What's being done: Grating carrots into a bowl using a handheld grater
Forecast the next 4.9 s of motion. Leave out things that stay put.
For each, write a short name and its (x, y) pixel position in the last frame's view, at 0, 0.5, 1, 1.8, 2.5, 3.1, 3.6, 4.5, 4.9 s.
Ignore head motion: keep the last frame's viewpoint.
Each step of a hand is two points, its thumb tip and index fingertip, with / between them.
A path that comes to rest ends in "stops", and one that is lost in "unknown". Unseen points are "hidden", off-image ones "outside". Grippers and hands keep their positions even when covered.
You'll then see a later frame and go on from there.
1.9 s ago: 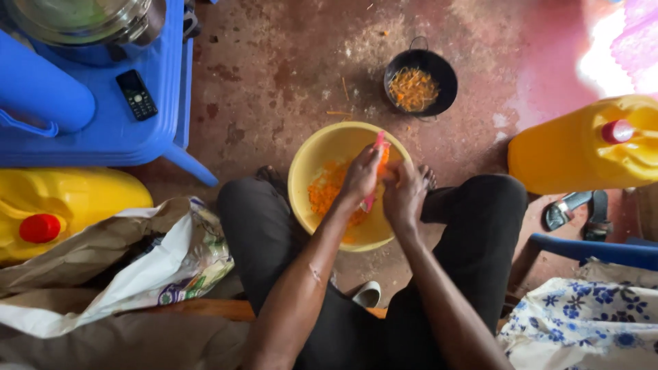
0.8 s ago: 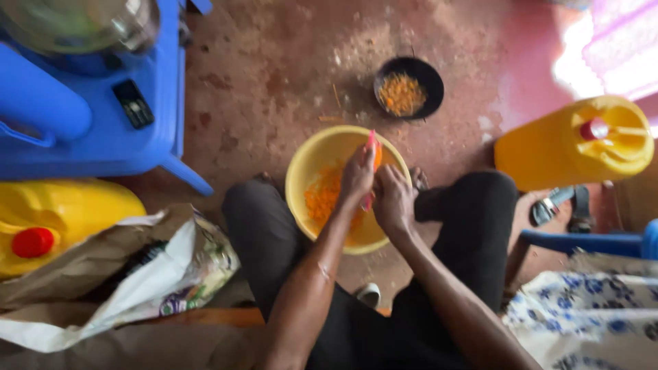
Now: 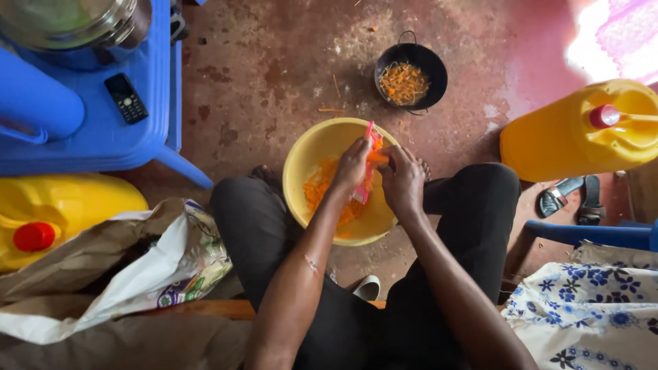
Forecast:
peeled carrot piece: (378, 158) (380, 179) (378, 179) (381, 173) (383, 158) (382, 168) (382, 162) hidden hidden
left hand: (367, 137)/(375, 134) (377, 143)/(379, 139) (376, 143)/(379, 139) (376, 147)/(377, 142) (375, 133)/(381, 133) (376, 144)/(378, 137) (377, 137)/(380, 134) (369, 132)/(376, 129) (371, 132)/(377, 130)
right hand: (375, 163)/(378, 151) (380, 174)/(382, 170) (380, 174)/(384, 167) (374, 173)/(379, 165) (384, 166)/(387, 153) (387, 171)/(393, 170) (384, 167)/(388, 165) (374, 163)/(373, 161) (377, 162)/(379, 161)

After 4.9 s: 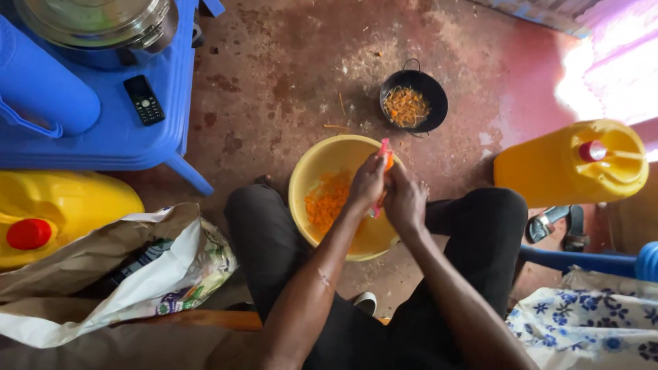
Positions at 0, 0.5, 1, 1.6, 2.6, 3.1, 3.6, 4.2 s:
pink handheld grater: (381, 177) (386, 177) (393, 184) (389, 185) (384, 188) (384, 189) (387, 185) (391, 188)
left hand: (383, 153)/(387, 151) (389, 155)/(394, 153) (398, 163)/(404, 160) (395, 164)/(400, 161) (389, 165)/(398, 165) (391, 166)/(396, 165) (391, 163)/(397, 162) (395, 163)/(401, 164)
right hand: (386, 181)/(387, 181) (391, 185)/(394, 185) (397, 191)/(401, 192) (393, 187)/(396, 186) (398, 186)/(399, 177) (394, 189)/(396, 181) (390, 193)/(393, 194) (400, 188)/(402, 191)

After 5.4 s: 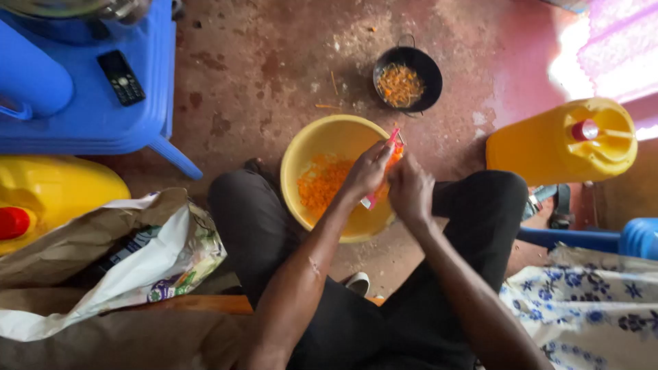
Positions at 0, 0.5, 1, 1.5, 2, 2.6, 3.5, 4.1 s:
pink handheld grater: (383, 169) (381, 167) (380, 168) (378, 172) (378, 171) (369, 167) (359, 167) (358, 156)
peeled carrot piece: hidden hidden hidden hidden hidden (377, 168) (417, 174) (451, 99)
left hand: (393, 142)/(399, 142) (389, 143)/(395, 145) (386, 145)/(392, 146) (383, 146)/(389, 147) (381, 149)/(388, 152) (373, 143)/(378, 147) (375, 151)/(361, 159) (366, 140)/(363, 157)
right hand: (389, 173)/(394, 175) (387, 177)/(389, 176) (386, 176)/(391, 175) (381, 178)/(386, 175) (384, 174)/(384, 176) (376, 170)/(380, 167) (403, 159)/(407, 155) (448, 101)/(451, 99)

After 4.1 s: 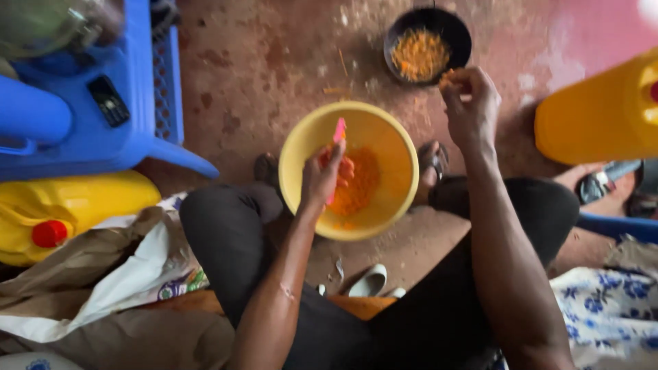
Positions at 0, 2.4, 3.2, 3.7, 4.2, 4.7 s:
pink handheld grater: (336, 159) (390, 181) (367, 144) (354, 152) (352, 160) (342, 183)
left hand: (342, 142)/(345, 158) (350, 157)/(340, 144) (356, 160)/(349, 147) (351, 162)/(346, 150) (347, 163)/(343, 150) (328, 143)/(341, 142)
right hand: (444, 84)/(447, 80) (392, 179)/(405, 189) (375, 152)/(376, 149) (358, 182)/(358, 172) (350, 193)/(348, 188) (349, 203)/(351, 202)

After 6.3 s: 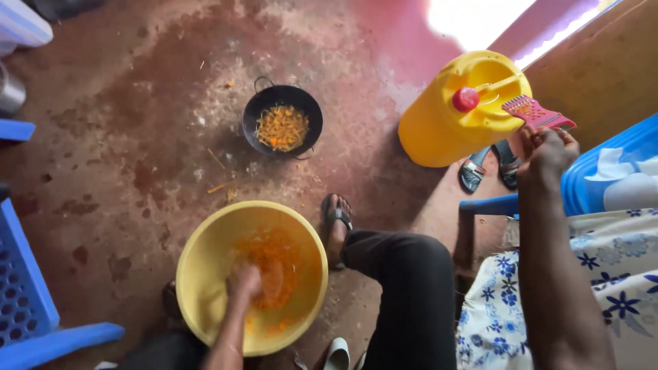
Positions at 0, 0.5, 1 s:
pink handheld grater: (537, 113) (510, 102) (502, 98)
left hand: (249, 248)/(258, 237) (269, 276)/(263, 275) (265, 274)/(270, 261)
right hand: (541, 131)/(550, 129) (504, 125)/(506, 126) (527, 177)/(524, 183)

